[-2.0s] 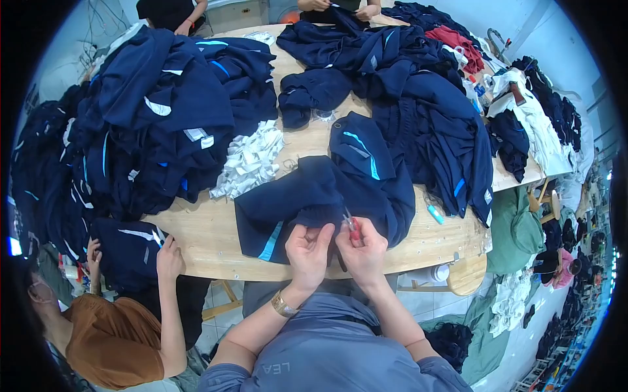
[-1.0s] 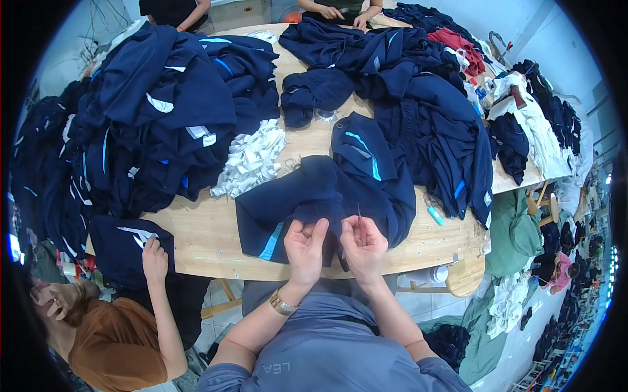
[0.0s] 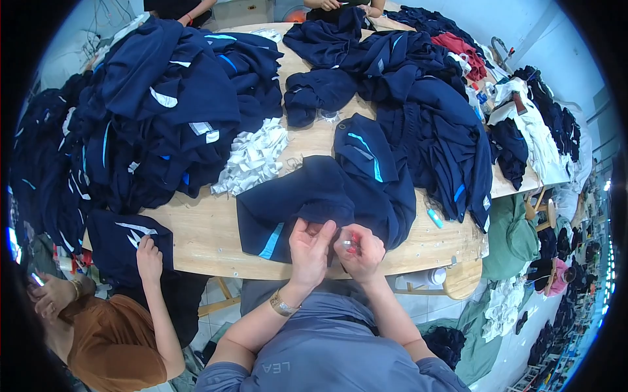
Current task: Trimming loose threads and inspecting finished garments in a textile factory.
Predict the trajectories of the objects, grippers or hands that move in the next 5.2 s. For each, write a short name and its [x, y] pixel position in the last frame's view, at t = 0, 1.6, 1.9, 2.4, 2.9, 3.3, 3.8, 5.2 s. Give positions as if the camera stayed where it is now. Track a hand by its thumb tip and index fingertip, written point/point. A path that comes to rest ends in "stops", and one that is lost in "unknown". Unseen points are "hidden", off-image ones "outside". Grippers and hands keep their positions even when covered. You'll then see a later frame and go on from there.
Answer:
red-handled thread snips: [350, 246] hidden [350, 231] [365, 225] [357, 226] [362, 220] [359, 222] [351, 232]

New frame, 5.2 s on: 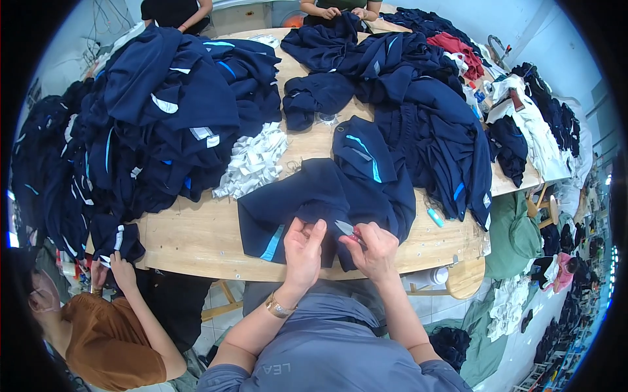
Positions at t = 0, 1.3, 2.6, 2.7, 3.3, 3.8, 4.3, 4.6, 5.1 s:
red-handled thread snips: [350, 232] [379, 191] [346, 215] [334, 224] [361, 238] [358, 232] stops
navy pants with light blue stripes: [334, 198] [346, 205] stops
left hand: [321, 221]/[320, 213] [314, 209]/[322, 209] [330, 228]/[327, 203] [331, 228]/[328, 201] [325, 219]/[318, 194] [328, 223]/[324, 195] [329, 224]/[325, 196] [331, 228]/[328, 199] [336, 226]/[329, 199]
right hand: [343, 238]/[357, 231] [353, 206]/[369, 203] [339, 223]/[350, 218] [343, 226]/[349, 219] [343, 256]/[361, 246] [348, 240]/[369, 233] [350, 240]/[372, 231] [350, 241]/[371, 232] [343, 234]/[356, 233]

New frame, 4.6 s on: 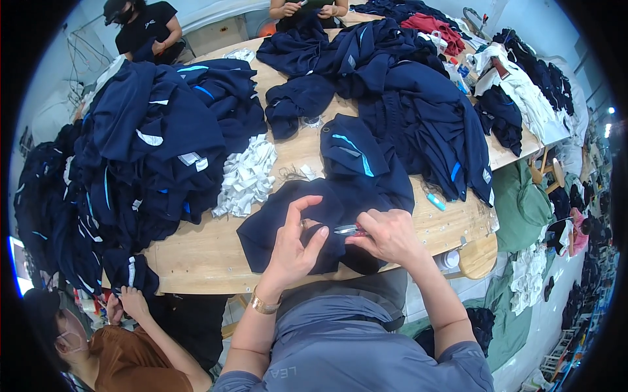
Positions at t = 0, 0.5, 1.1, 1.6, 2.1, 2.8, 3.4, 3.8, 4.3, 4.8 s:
red-handled thread snips: [353, 231] [350, 230] [362, 229] [357, 231] [370, 221] [367, 230] [370, 226] [372, 223] [361, 270] [361, 237]
right hand: [347, 241]/[368, 228] [338, 235]/[352, 232] [352, 239]/[369, 231] [349, 240]/[367, 230] [357, 232]/[370, 227] [367, 240]/[369, 239] unknown

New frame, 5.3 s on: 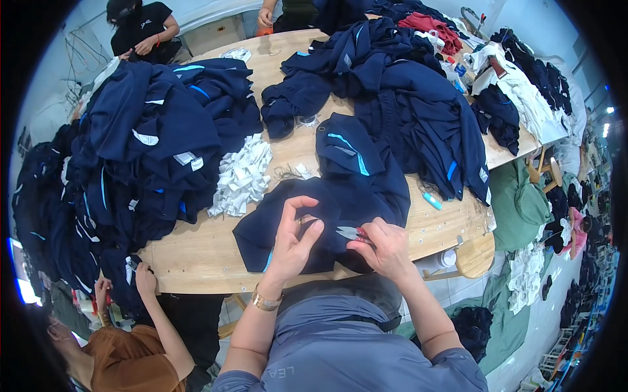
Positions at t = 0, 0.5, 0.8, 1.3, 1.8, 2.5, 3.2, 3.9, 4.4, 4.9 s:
red-handled thread snips: [357, 234] [346, 223] [335, 216] [346, 217] [368, 207] [354, 206] [362, 209] [366, 211] [357, 223] [352, 223]
navy pants with light blue stripes: [331, 201] [354, 198] [373, 205] [371, 203] [336, 201] [328, 200] stops
left hand: [322, 222]/[314, 203] [329, 226]/[318, 205] [331, 226]/[311, 200] [319, 218]/[299, 192] [322, 212]/[313, 192] [327, 219]/[311, 195] [330, 223]/[307, 202] [331, 222]/[306, 199] [318, 216]/[307, 193] [320, 217]/[304, 189]
right hand: [348, 246]/[364, 235] [338, 232]/[346, 219] [327, 222]/[334, 218] [334, 219]/[343, 214] [355, 214]/[356, 221] [344, 213]/[349, 216] [350, 218]/[349, 220] [349, 218]/[347, 221] [351, 230]/[360, 225] [347, 230]/[361, 221]

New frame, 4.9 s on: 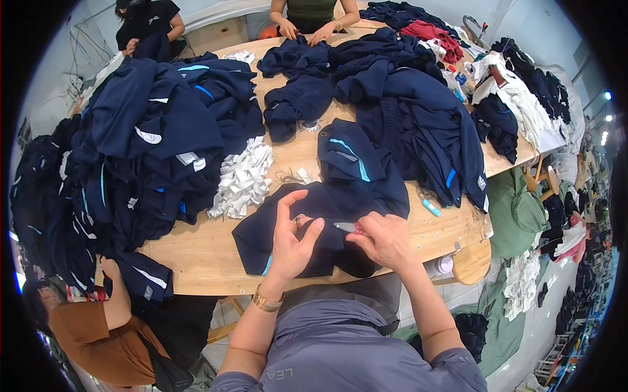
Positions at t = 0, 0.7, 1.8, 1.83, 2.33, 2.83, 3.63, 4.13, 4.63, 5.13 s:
red-handled thread snips: [353, 228] [365, 217] [358, 232] [358, 230] [353, 229] [375, 234] [354, 242] stops
left hand: [322, 222]/[307, 194] [324, 221]/[310, 196] [318, 219]/[312, 200] [317, 219]/[310, 198] [334, 238]/[330, 211] [325, 235]/[329, 225] [329, 253]/[339, 225] [327, 255]/[341, 226] [326, 254]/[339, 224] [325, 249]/[336, 220]
right hand: [348, 236]/[362, 227] [348, 224]/[351, 224] [345, 242]/[360, 232] [348, 241]/[362, 232] [341, 233]/[348, 235] [365, 244]/[370, 243] [348, 255]/[365, 240] [348, 257]/[364, 242] stops

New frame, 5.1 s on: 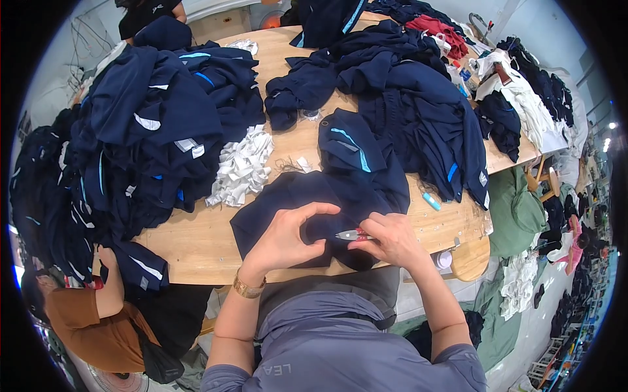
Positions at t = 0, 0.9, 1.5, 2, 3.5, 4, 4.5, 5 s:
red-handled thread snips: [355, 235] [354, 235] [354, 233] [362, 223] [350, 232] [360, 192] [378, 188] [361, 170]
left hand: [323, 239]/[335, 209] [324, 240]/[337, 211] [323, 236]/[334, 205] [324, 235]/[335, 205] [315, 228]/[331, 202] [318, 220]/[313, 176] [309, 212]/[312, 203] [314, 221]/[317, 208]
right hand: [351, 247]/[367, 235] [350, 248]/[366, 235] [349, 245]/[365, 234] [351, 239]/[366, 230] [342, 244]/[359, 232] [342, 205]/[343, 202] [355, 196]/[359, 194] [344, 184]/[345, 185]

